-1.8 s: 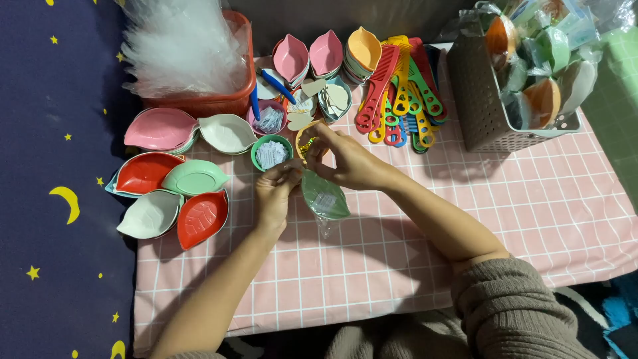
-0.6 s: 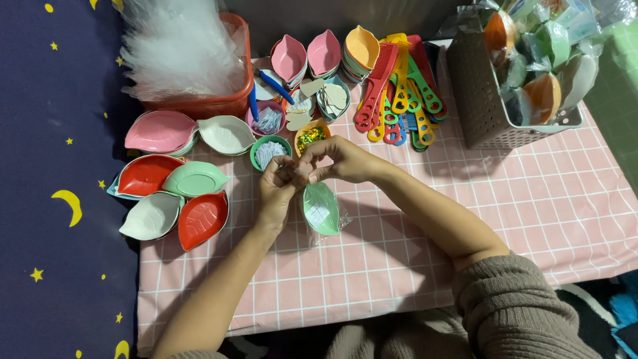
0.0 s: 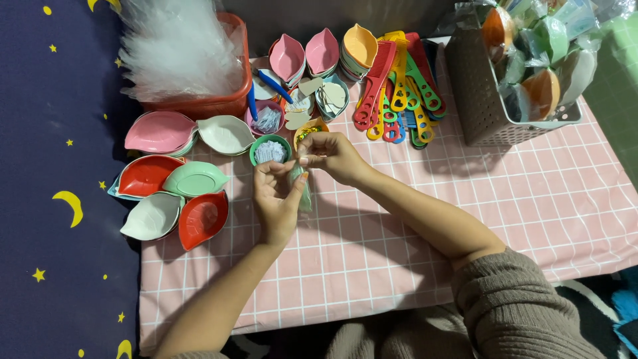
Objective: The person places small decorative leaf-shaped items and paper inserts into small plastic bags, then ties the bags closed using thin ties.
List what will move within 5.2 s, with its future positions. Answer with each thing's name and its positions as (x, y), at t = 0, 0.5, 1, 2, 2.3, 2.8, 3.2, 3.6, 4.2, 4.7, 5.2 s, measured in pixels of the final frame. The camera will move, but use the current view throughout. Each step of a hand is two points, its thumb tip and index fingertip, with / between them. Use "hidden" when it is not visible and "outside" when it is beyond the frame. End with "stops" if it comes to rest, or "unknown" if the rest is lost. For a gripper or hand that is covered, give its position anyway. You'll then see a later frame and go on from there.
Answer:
green leaf dish in clear bag: (303, 191) (302, 192) (306, 187) (312, 192) (303, 179) (315, 195) (346, 182) (607, 76) outside (600, 90) (602, 88)
left hand: (306, 174)/(282, 169) (302, 173)/(291, 165) (295, 173)/(290, 167) (316, 181)/(305, 164) (300, 175)/(298, 162) (293, 178)/(278, 157) (323, 194)/(310, 162) (334, 201)/(329, 170) (331, 196)/(332, 173) (336, 198)/(338, 185) (336, 200)/(338, 191)
right hand: (294, 163)/(295, 155) (295, 157)/(297, 150) (294, 161)/(298, 154) (298, 159)/(297, 149) (303, 149)/(298, 144) (303, 171)/(294, 160) (343, 154)/(335, 152) outside outside (613, 41)/(627, 37) (607, 79)/outside

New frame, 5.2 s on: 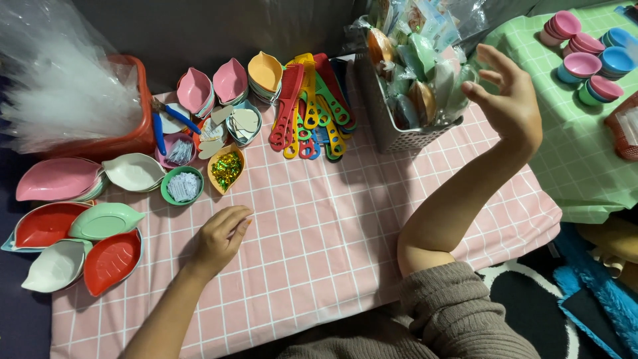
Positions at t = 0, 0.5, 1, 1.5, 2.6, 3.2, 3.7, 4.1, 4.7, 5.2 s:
green leaf dish in clear bag: (460, 92) (445, 100) (443, 98) (448, 99) stops
small clear plastic bag: hidden hidden hidden hidden hidden (4, 106) (244, 220) (271, 250) (275, 244) (275, 240)
left hand: (248, 221)/(251, 211) (247, 221)/(250, 215) (246, 223)/(250, 216) (238, 218)/(243, 214) (65, 142)/(35, 138) outside (220, 199)/(226, 193) (256, 211)/(260, 210) (250, 216)/(251, 224) (242, 208)/(244, 196)
right hand: (462, 84)/(482, 45) (444, 106)/(453, 84) (445, 106)/(451, 82) (419, 95)/(434, 49) (266, 195)/(257, 187) (267, 194)/(256, 187) (278, 179)/(269, 176) (261, 214)/(261, 207) (267, 202)/(271, 210) (268, 204)/(275, 206)

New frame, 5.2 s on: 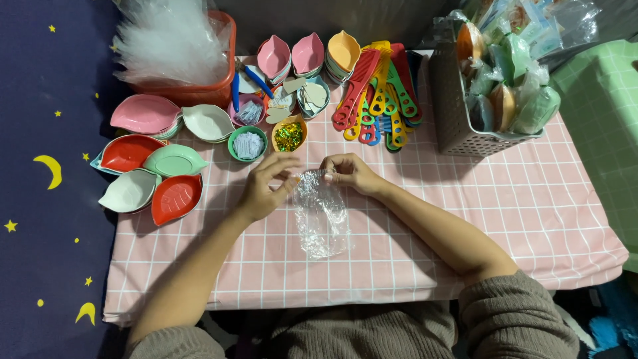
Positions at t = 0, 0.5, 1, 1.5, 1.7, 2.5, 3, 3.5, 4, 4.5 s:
red leaf-shaped dish: (176, 198) (176, 198) (181, 189) (172, 164) (243, 174) (294, 166) (304, 176) (312, 168) (306, 184) (294, 189)
small clear plastic bag: (322, 214) (316, 212) (318, 213) (318, 213) (319, 214) (312, 219) (323, 218) (323, 217) (314, 221) (298, 224)
left hand: (298, 177)/(301, 166) (171, 184)/(167, 170) (159, 171)/(162, 172) (152, 152)/(156, 132) (234, 163)/(241, 151) (289, 169)/(284, 149) (299, 173)/(298, 156) (309, 193)/(306, 184) (309, 201)/(313, 183) (297, 202)/(307, 167)
right hand: (322, 179)/(327, 182) (321, 175)/(325, 180) (323, 175)/(328, 183) (322, 178)/(326, 186) (320, 181)/(324, 186) (315, 193)/(319, 188) (315, 183)/(313, 150) (317, 180)/(315, 130) (316, 175)/(307, 160) (299, 130)/(296, 127)

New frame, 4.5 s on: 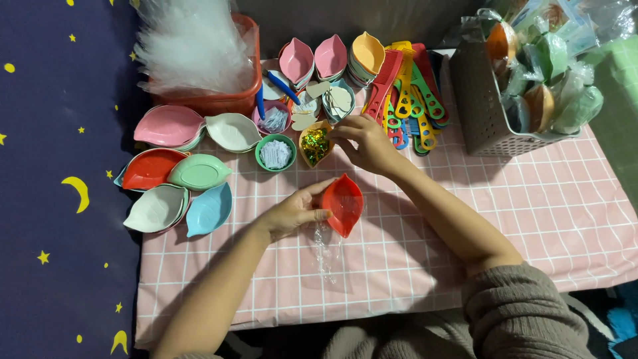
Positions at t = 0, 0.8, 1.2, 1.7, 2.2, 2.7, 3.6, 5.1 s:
red leaf-shaped dish: (342, 204) (342, 214) (339, 202) (337, 197) (336, 196) (348, 200) (375, 183) (377, 193)
small clear plastic bag: (336, 237) (336, 241) (340, 235) (339, 226) (340, 224) (349, 224) (375, 195) (377, 193)
small white paper insert: hidden hidden (292, 134) (336, 176) (335, 186) (348, 197) (376, 180) (377, 191)
left hand: (335, 215)/(340, 178) (334, 218)/(346, 192) (332, 208)/(337, 176) (332, 203)/(329, 170) (333, 201)/(330, 171) (340, 206)/(334, 165) (363, 170)/(361, 159) (372, 179)/(370, 159)
right hand: (331, 139)/(328, 136) (275, 146)/(273, 140) (291, 128)/(284, 125) (336, 167)/(333, 162) (327, 170)/(322, 170) (365, 191)/(344, 165) (385, 173)/(378, 147) (391, 163)/(390, 172)

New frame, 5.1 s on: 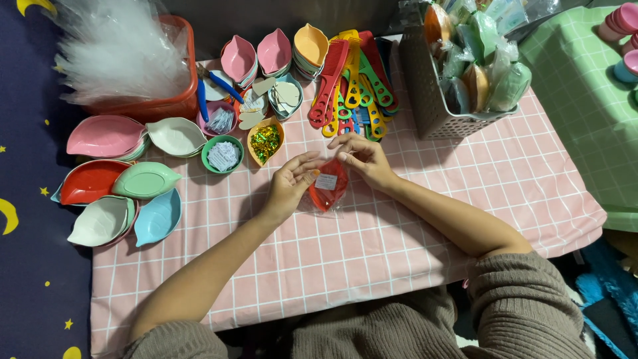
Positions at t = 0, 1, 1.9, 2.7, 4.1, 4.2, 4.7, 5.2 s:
red leaf-shaped dish: (327, 183) (323, 183) (318, 187) (311, 192) (322, 183) stops
small clear plastic bag: (326, 183) (322, 181) (318, 185) (310, 189) (315, 181) (315, 181) (317, 182) (321, 185)
small white paper insert: (326, 182) (322, 182) (315, 187) (310, 187) hidden hidden hidden hidden
left hand: (320, 170)/(319, 150) (316, 166)/(313, 163) (321, 161)/(319, 157) (316, 159)/(312, 159) (310, 162)/(311, 159) (309, 159)/(310, 152) (311, 157)/(304, 149) (312, 158)/(311, 153)
right hand: (335, 153)/(336, 161) (351, 144)/(349, 124) (331, 152)/(317, 159) (315, 155)/(304, 158) (314, 163)/(316, 165) (319, 164)/(319, 166) (320, 161)/(320, 166) (312, 171)/(315, 173)

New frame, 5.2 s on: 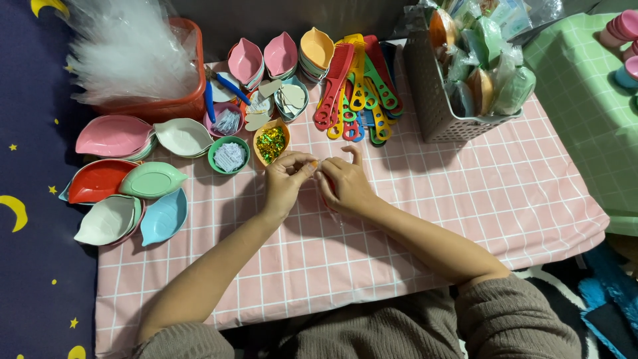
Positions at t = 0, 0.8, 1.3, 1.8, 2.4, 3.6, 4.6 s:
red leaf-shaped dish: (328, 189) (331, 192) (330, 200) (333, 213) (318, 226) (267, 213) (268, 204)
small clear plastic bag: (326, 188) (328, 189) (330, 197) (331, 210) (316, 223) (266, 209) (267, 201)
small white paper insert: hidden hidden (326, 201) (332, 213) (315, 227) (265, 216) (267, 207)
left hand: (318, 162)/(316, 157) (322, 166)/(311, 146) (327, 174)/(332, 167) (323, 192)/(319, 188) (319, 201)/(322, 195) (261, 190)/(257, 190) (256, 181)/(256, 179)
right hand: (317, 174)/(320, 177) (324, 167)/(328, 177) (318, 171)/(312, 168) (319, 179)/(315, 185) (311, 194)/(309, 188) (271, 141)/(266, 133) (273, 133)/(273, 131)

